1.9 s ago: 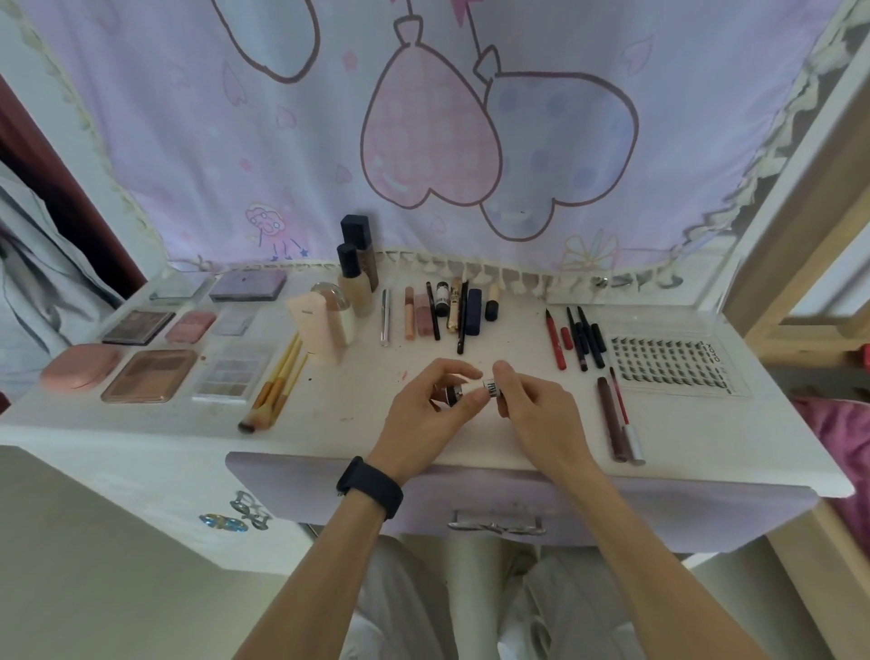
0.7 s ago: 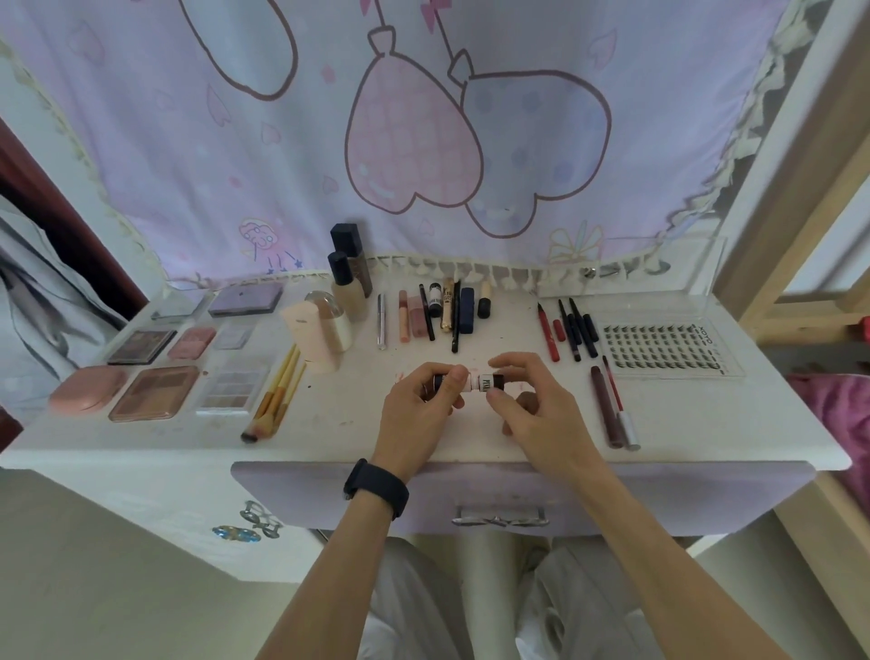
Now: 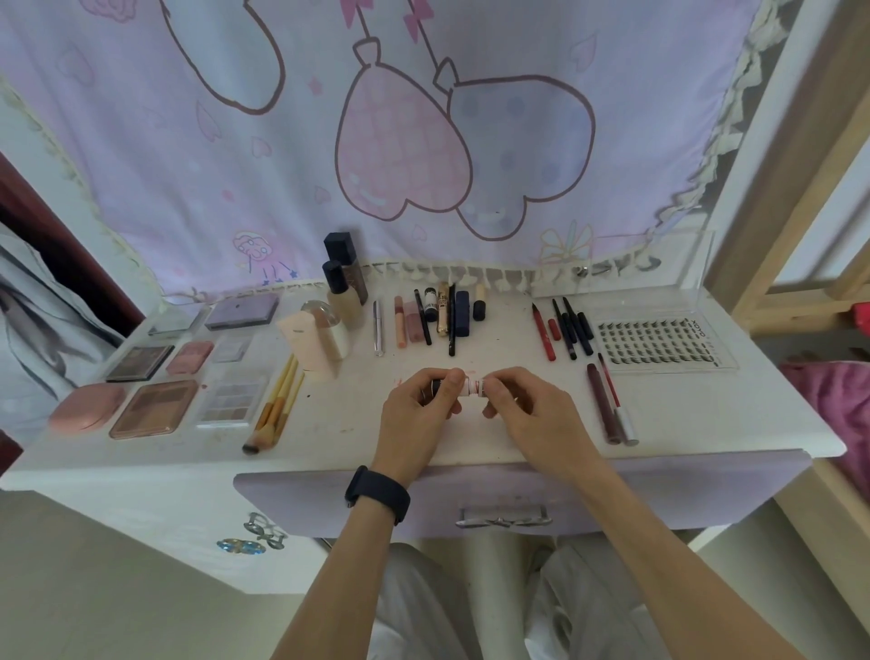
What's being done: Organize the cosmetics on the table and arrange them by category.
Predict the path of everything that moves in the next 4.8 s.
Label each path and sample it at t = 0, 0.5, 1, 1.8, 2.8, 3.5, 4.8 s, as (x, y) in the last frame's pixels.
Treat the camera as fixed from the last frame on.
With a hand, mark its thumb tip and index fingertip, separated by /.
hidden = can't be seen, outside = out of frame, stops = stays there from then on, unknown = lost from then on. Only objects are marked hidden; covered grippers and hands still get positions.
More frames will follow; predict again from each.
pale pink lip tint bottle: (457, 388) (447, 378) (436, 370) (631, 319) (638, 367) stops
black and white lip tint applicator cap: (487, 388) (501, 377) (499, 376) (690, 367) (659, 373) stops
left hand: (456, 371)/(465, 381) (440, 362)/(457, 374) (430, 362)/(446, 362) (628, 321)/(631, 333) (646, 368)/(620, 353) (593, 364)/(589, 340) (416, 390)/(404, 362)
right hand: (487, 380)/(480, 382) (499, 388)/(495, 367) (498, 387)/(496, 368) (680, 376)/(692, 361) (655, 376)/(662, 376) (666, 390)/(674, 384) (485, 297)/(503, 307)

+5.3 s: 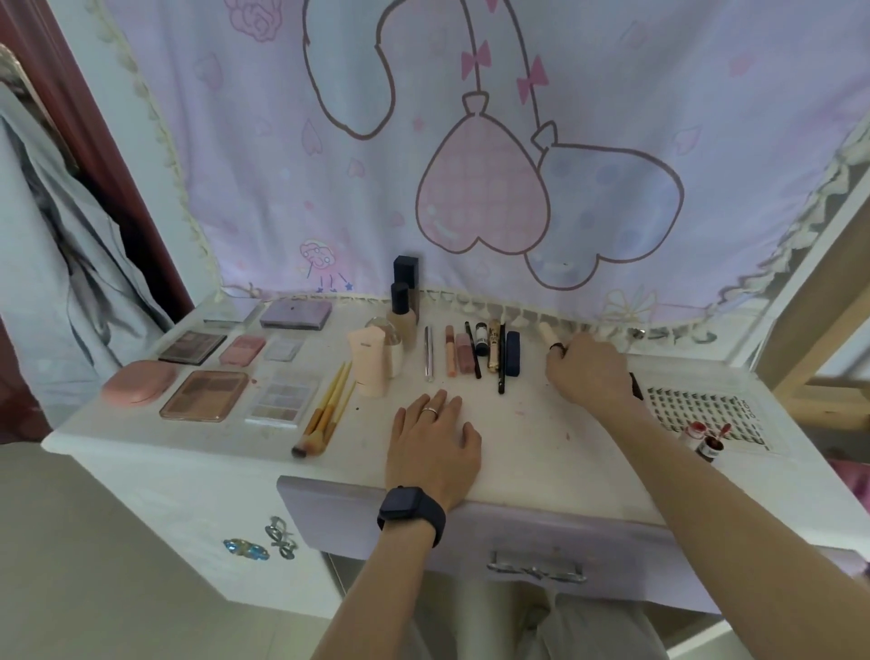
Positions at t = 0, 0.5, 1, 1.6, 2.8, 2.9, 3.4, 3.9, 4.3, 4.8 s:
beige lip gloss tube: (548, 335) (507, 436) (525, 439) (515, 441) (522, 416) (521, 416) (519, 417) (518, 414) (505, 404) (498, 396)
black lip gloss applicator cap: (559, 351) (536, 440) (540, 438) (541, 442) (555, 417) (550, 417) (546, 421) (556, 422) stops
left hand: (467, 422)/(456, 389) (480, 419)/(478, 393) (517, 409)/(503, 453) (507, 416)/(491, 453) (522, 416)/(523, 401) (519, 416)/(522, 402) (512, 411)/(520, 405) (501, 405)/(511, 405) (486, 393)/(496, 394) (481, 388)/(490, 388)
right hand: (560, 349)/(570, 360) (535, 436)/(528, 439) (544, 406)/(516, 448) (529, 434)/(537, 462) (552, 418)/(556, 401) (555, 407)/(549, 406) (548, 411)/(544, 410) (550, 422)/(547, 412) (556, 428)/(548, 409) (560, 424)/(553, 409)

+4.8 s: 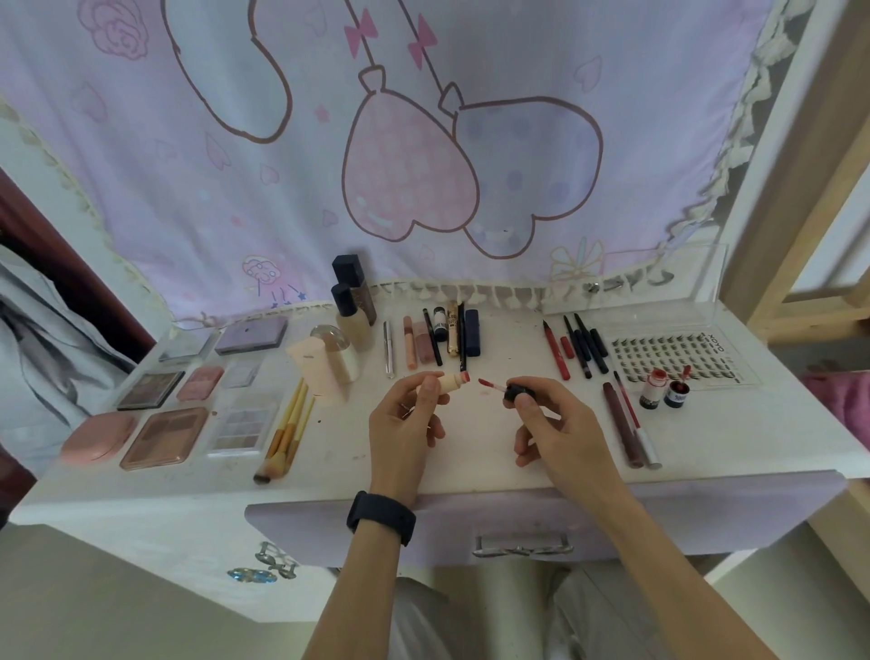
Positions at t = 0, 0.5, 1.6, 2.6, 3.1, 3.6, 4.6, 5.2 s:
beige lip gloss tube: (447, 384) (436, 363) (671, 405) stops
black lip gloss applicator cap: (517, 395) (542, 395) (693, 414) stops
dark purple lipstick with white tip: (472, 321) (472, 321) (472, 321) (472, 321) (472, 321) (472, 319) (474, 431) (489, 427)
dark navy lipstick cap: (473, 346) (473, 346) (473, 346) (473, 346) (473, 346) (470, 346) (440, 420) (434, 440)
left hand: (429, 379)/(441, 376) (439, 367)/(441, 366) (679, 407)/(651, 398) (675, 412)/(643, 402) (456, 421)/(448, 401) (450, 434)/(445, 410) (433, 422)/(438, 417) (412, 422)/(419, 467)
right hand: (518, 399)/(508, 385) (540, 405)/(532, 384) (687, 421)/(693, 405) (687, 423)/(696, 405) (585, 478)/(577, 462) (463, 326)/(494, 339) (474, 425)/(463, 437) (501, 406)/(496, 435)

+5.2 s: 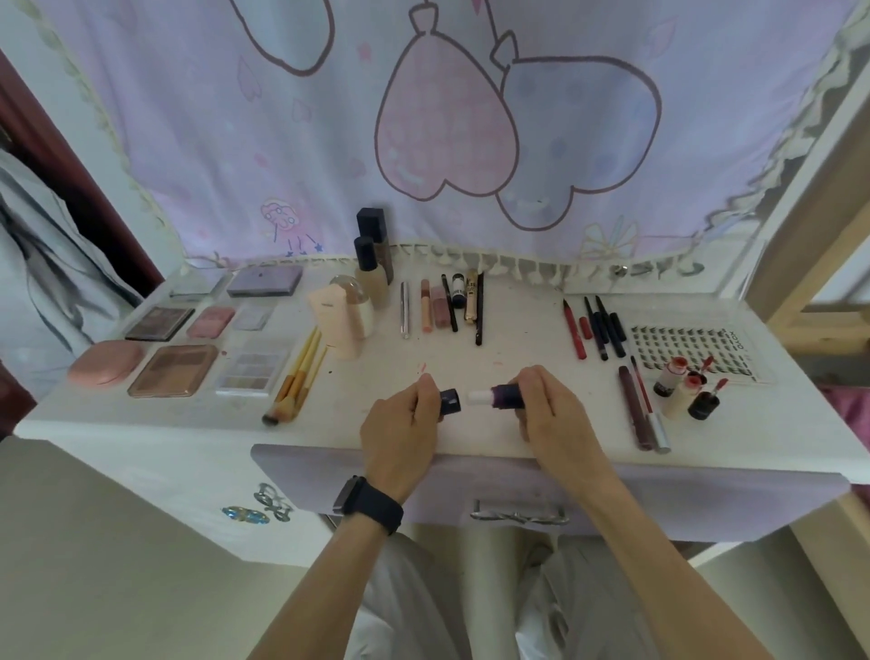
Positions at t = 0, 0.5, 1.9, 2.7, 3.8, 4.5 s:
dark purple lipstick with white tip: (500, 396) (489, 386) (804, 446) (721, 422) (713, 421) (726, 424)
dark navy lipstick cap: (447, 401) (435, 376) (701, 423) (682, 423) stops
left hand: (429, 380)/(429, 427) (429, 369)/(436, 385) (705, 424)/(702, 402) (687, 429)/(662, 398) (691, 432)/(663, 415) (654, 408)/(645, 398)
right hand: (518, 376)/(509, 404) (511, 382)/(496, 390) (806, 453)/(792, 435) (724, 437)/(721, 419) (718, 444)/(718, 426) (756, 475)/(772, 453)

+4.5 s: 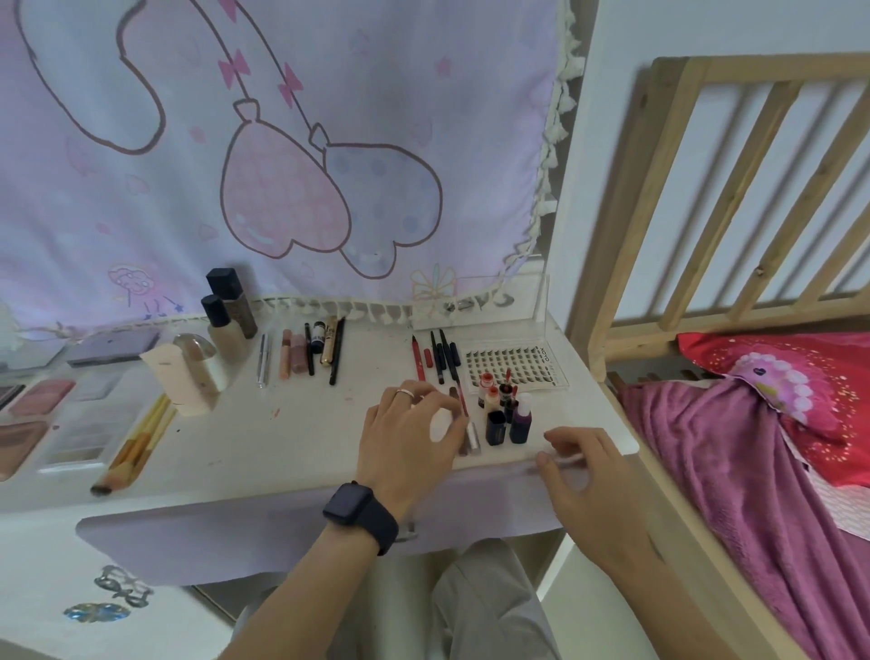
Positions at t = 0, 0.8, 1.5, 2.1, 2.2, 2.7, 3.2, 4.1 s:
long black eyebrow pencil: (337, 351) (335, 348) (328, 385) (316, 403) (312, 400) (271, 432) (266, 446) (349, 411)
clear pencil cap: hidden hidden hidden hidden hidden (341, 411) (345, 429) (381, 431)
left hand: (460, 417)/(456, 410) (285, 423)/(273, 401) (269, 403)/(283, 395) (256, 344)/(275, 346) (244, 340)/(272, 338) (330, 415)/(334, 407) (326, 437)/(320, 433) (317, 382)/(331, 366)
right hand: (540, 459)/(544, 439) (314, 367)/(346, 366) (340, 411)/(335, 428) (338, 428)/(325, 441) (340, 429)/(326, 441) (348, 379)/(362, 430) (341, 406)/(367, 452) (381, 431)/(378, 454)

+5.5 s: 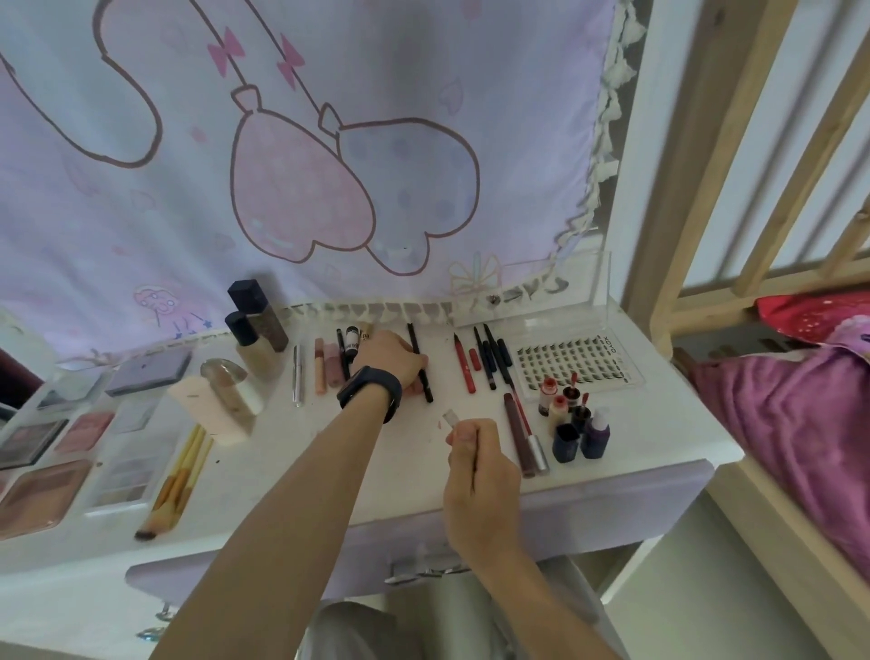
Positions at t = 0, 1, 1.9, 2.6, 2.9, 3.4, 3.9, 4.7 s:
long black eyebrow pencil: (420, 363) (421, 355) (428, 353) (441, 353) stops
slim gold cosmetic tube: (364, 333) (364, 333) (364, 333) (364, 333) (364, 333) (365, 331) (361, 354) (377, 435)
left hand: (425, 356)/(418, 365) (417, 372)/(421, 360) (436, 370)/(439, 359) (435, 363)/(435, 350) (369, 362)/(365, 347) (372, 363)/(364, 354) (323, 335)/(330, 328) (368, 429)/(385, 426)
right hand: (465, 426)/(445, 442) (442, 344)/(446, 349) (431, 484)/(437, 468) (435, 480)/(441, 465) (436, 486)/(439, 458) (436, 485)/(439, 458) (437, 486)/(438, 462) (402, 463)/(392, 472)

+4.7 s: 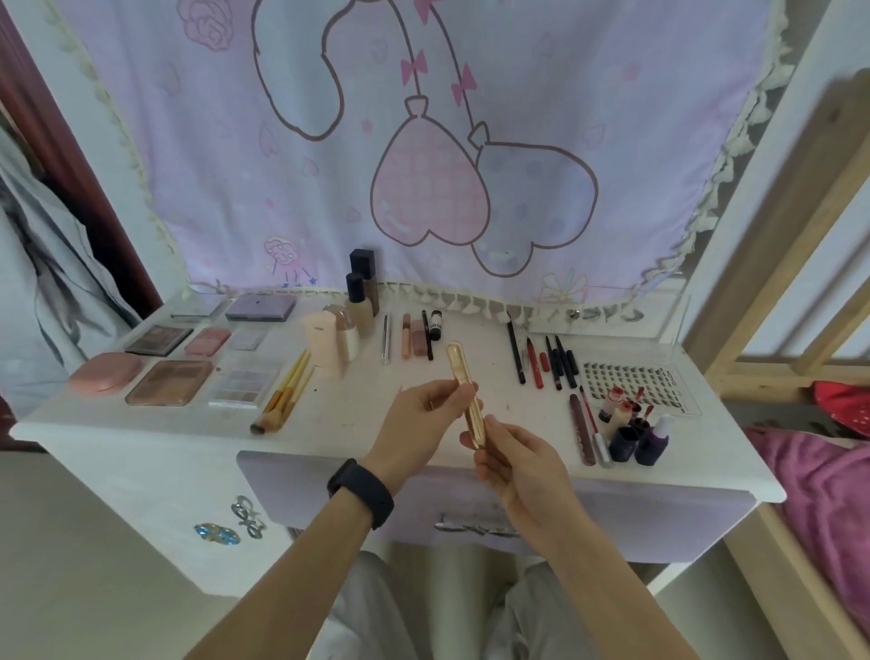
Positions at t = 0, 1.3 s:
slim gold cosmetic tube: (466, 395) (475, 439)
left hand: (470, 383)/(479, 387) (490, 442)/(431, 459)
right hand: (486, 421)/(471, 429) (489, 413)/(508, 461)

